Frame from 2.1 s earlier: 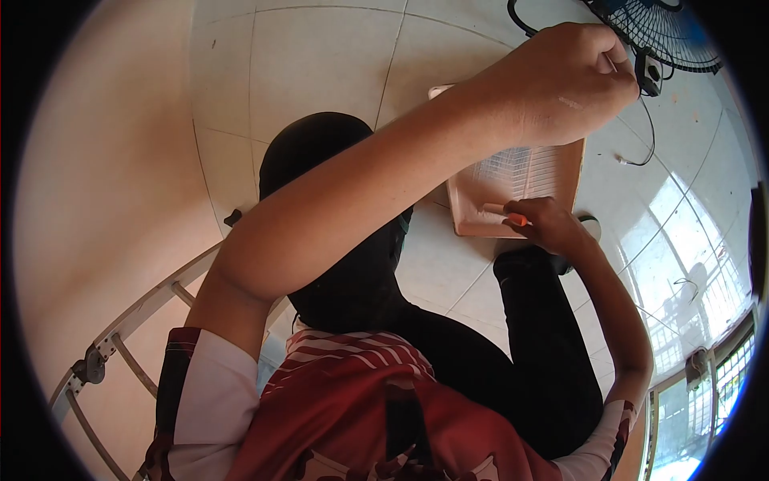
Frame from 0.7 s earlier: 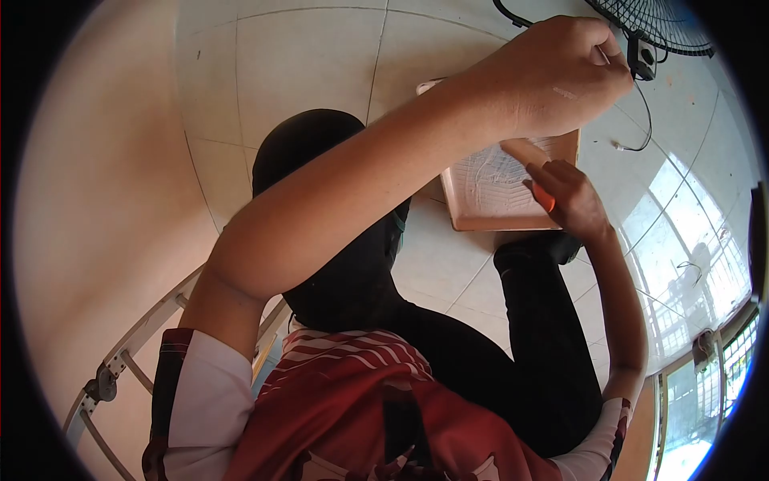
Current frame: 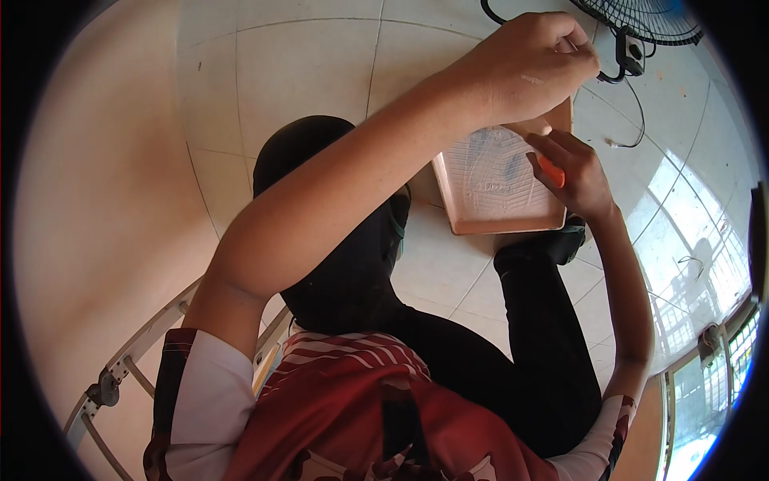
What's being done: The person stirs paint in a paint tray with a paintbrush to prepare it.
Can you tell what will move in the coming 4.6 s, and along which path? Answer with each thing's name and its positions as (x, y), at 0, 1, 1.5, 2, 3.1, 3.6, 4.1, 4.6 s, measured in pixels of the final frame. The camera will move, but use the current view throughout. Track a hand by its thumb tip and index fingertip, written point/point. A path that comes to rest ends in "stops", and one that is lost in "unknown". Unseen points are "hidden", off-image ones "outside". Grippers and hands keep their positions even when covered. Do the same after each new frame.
paintbrush with orange-tipped handle: (537, 139) (518, 152) (514, 155) (551, 129) (507, 159) (528, 141) (495, 167) (490, 159)
left hand: (594, 66)/(579, 62) (595, 75)/(584, 68) (592, 72)/(583, 70) (594, 82)/(587, 77) (610, 69)/(588, 64) (605, 64)/(582, 62) (603, 62)/(581, 63) (595, 60)/(576, 61)
right hand: (533, 165)/(530, 138) (528, 186)/(519, 160) (525, 190)/(518, 169) (546, 135)/(540, 112) (510, 188)/(507, 171) (520, 140)/(518, 119) (504, 194)/(501, 172) (502, 179)/(494, 172)

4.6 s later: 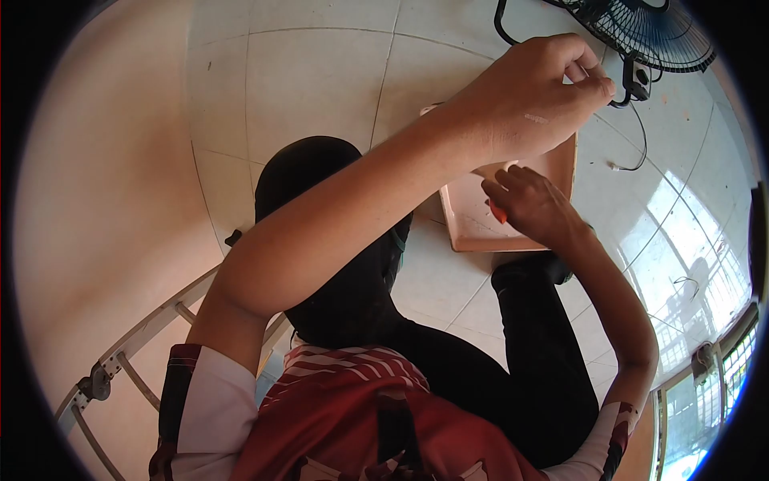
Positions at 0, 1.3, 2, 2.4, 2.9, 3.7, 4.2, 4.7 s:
paintbrush with orange-tipped handle: (495, 180) (551, 173) (520, 198) (534, 183) (529, 194) (574, 221) (577, 245) (582, 265)
left hand: (606, 93)/(587, 91) (609, 104)/(589, 94) (603, 101)/(584, 98) (607, 105)/(588, 97) (607, 111)/(590, 107) (609, 120)/(601, 111) (650, 184)/(636, 168) (480, 78)/(476, 77)
right hand: (506, 200)/(499, 193) (547, 171)/(543, 151) (533, 224)/(533, 206) (547, 206)/(549, 190) (543, 213)/(542, 201) (563, 235)/(562, 221) (567, 259)/(572, 240) (565, 265)/(577, 261)

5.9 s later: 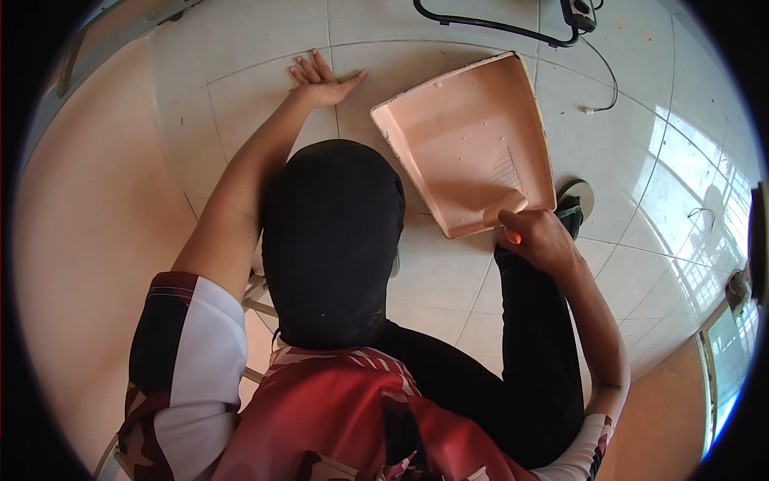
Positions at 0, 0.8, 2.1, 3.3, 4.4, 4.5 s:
paintbrush with orange-tipped handle: (507, 213) (526, 209) (462, 230) (432, 154) (511, 210) (499, 205)
right hand: (505, 236)/(504, 221) (537, 224)/(543, 216) (456, 266)/(461, 256) (442, 179)/(434, 158) (524, 234)/(519, 219) (516, 228)/(511, 212)

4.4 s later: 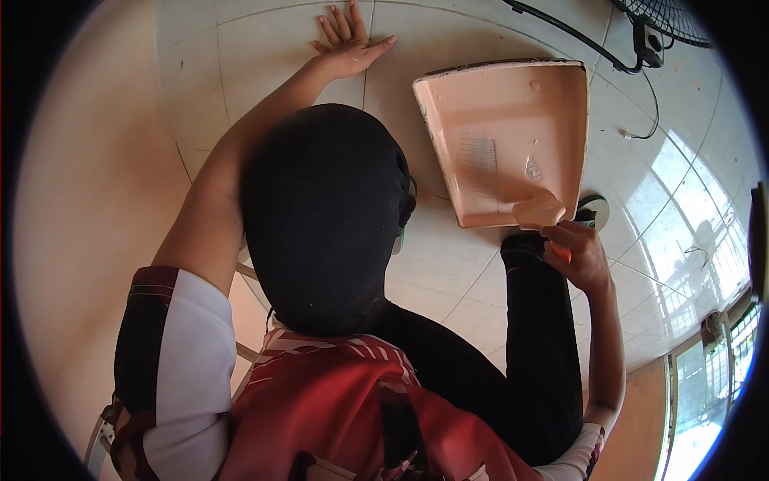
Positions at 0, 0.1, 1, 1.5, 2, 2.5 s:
paintbrush with orange-tipped handle: (542, 220) (532, 213) (538, 218) (506, 176) (512, 176) (539, 217)
right hand: (549, 247)/(548, 232) (544, 240)/(543, 224) (548, 248)/(545, 231) (508, 217)/(508, 198) (523, 221)/(515, 197) (546, 235)/(545, 219)

